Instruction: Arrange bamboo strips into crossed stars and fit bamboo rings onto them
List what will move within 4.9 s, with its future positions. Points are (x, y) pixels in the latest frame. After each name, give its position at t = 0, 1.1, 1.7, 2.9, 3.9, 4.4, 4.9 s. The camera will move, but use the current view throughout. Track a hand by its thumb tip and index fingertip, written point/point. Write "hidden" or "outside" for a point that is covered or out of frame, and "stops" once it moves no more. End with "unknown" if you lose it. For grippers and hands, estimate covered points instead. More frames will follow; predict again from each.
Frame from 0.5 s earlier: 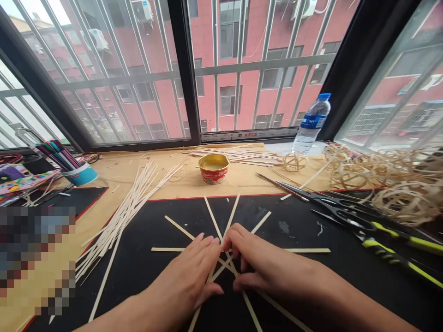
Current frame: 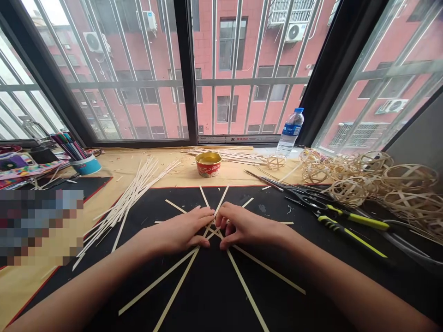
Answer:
left hand: (211, 246)/(222, 224) (203, 249)/(220, 218) (198, 245)/(219, 218) stops
right hand: (221, 249)/(222, 230) (226, 237)/(223, 226) (227, 221)/(229, 221) (223, 222)/(226, 225) (223, 222)/(210, 212) (223, 222)/(214, 215) (231, 220)/(232, 223)

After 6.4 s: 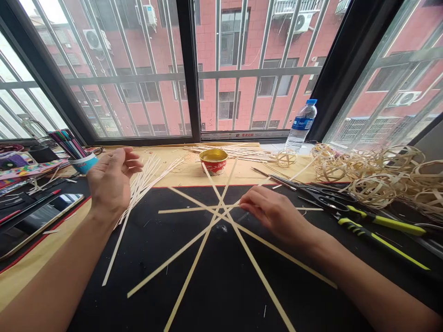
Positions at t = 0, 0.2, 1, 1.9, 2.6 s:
crossed bamboo strip star: (222, 211) (219, 223) (227, 201) (208, 201) (205, 144)
left hand: (129, 147)/(134, 152) (175, 174)/(181, 168) (136, 159)/(145, 163) (201, 192)/(216, 200) (196, 127)/(206, 144)
right hand: (242, 204)/(242, 208) (237, 215)/(239, 219) (253, 197)/(249, 199) (217, 224)/(207, 198) (208, 157)/(206, 152)

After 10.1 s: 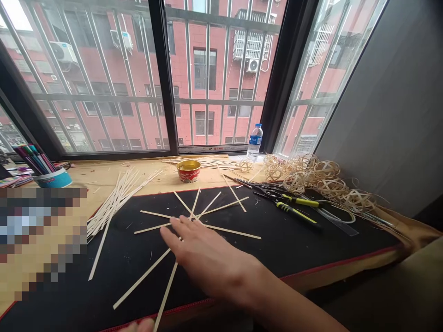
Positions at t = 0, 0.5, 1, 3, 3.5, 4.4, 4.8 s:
thin flexible bamboo strip: (235, 194) (235, 194) (235, 194) (180, 159) (180, 159) (203, 136) (217, 112)
right hand: (192, 262)/(171, 235) (234, 235)/(224, 231) (220, 238)/(217, 240) (192, 172)/(193, 169) (183, 169)/(184, 167) (202, 116)/(207, 124) (214, 84)/(226, 101)

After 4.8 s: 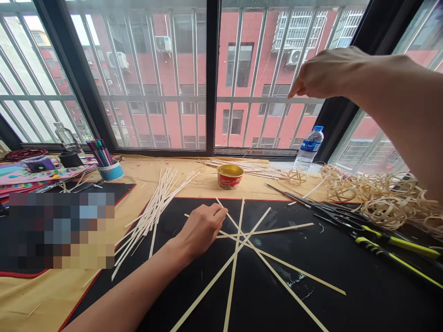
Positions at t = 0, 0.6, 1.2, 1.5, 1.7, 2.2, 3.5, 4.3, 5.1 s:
thin flexible bamboo strip: (286, 108) (227, 157) (213, 156) (229, 147) (239, 142) (274, 171) (220, 194) (247, 227) (250, 225)
left hand: (221, 217)/(228, 217) (220, 220)/(228, 219) (220, 222)/(225, 221) (219, 221)/(226, 218) (219, 220)/(227, 218) (222, 220)/(229, 219) (213, 183)/(213, 190) (241, 213)/(237, 222) (247, 245)/(246, 242)
right hand: (293, 71)/(300, 94) (233, 167)/(235, 162) (222, 166)/(224, 162) (228, 156)/(228, 151) (239, 144)/(241, 143) (280, 172)/(280, 169) (254, 212)/(258, 214) (268, 193)/(259, 190) (252, 237)/(252, 237)

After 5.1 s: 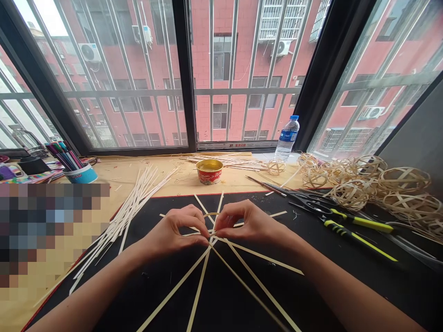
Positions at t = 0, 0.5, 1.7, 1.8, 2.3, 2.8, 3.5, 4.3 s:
thin flexible bamboo strip: (211, 224) (211, 223) (218, 184) (230, 180) (206, 194) (201, 201) stops
left hand: (210, 245)/(211, 242) (209, 236)/(211, 237) (200, 215)/(204, 202) (200, 217)/(206, 208) (200, 218)/(209, 209) (194, 220)/(209, 214) (196, 222)/(209, 215) (201, 225)/(209, 216)
right hand: (215, 236)/(217, 236) (215, 235)/(213, 237) (230, 199)/(222, 201) (235, 194)/(228, 194) (210, 212)/(209, 213) (207, 212)/(204, 213) (207, 212)/(205, 213) (208, 211)/(209, 212)

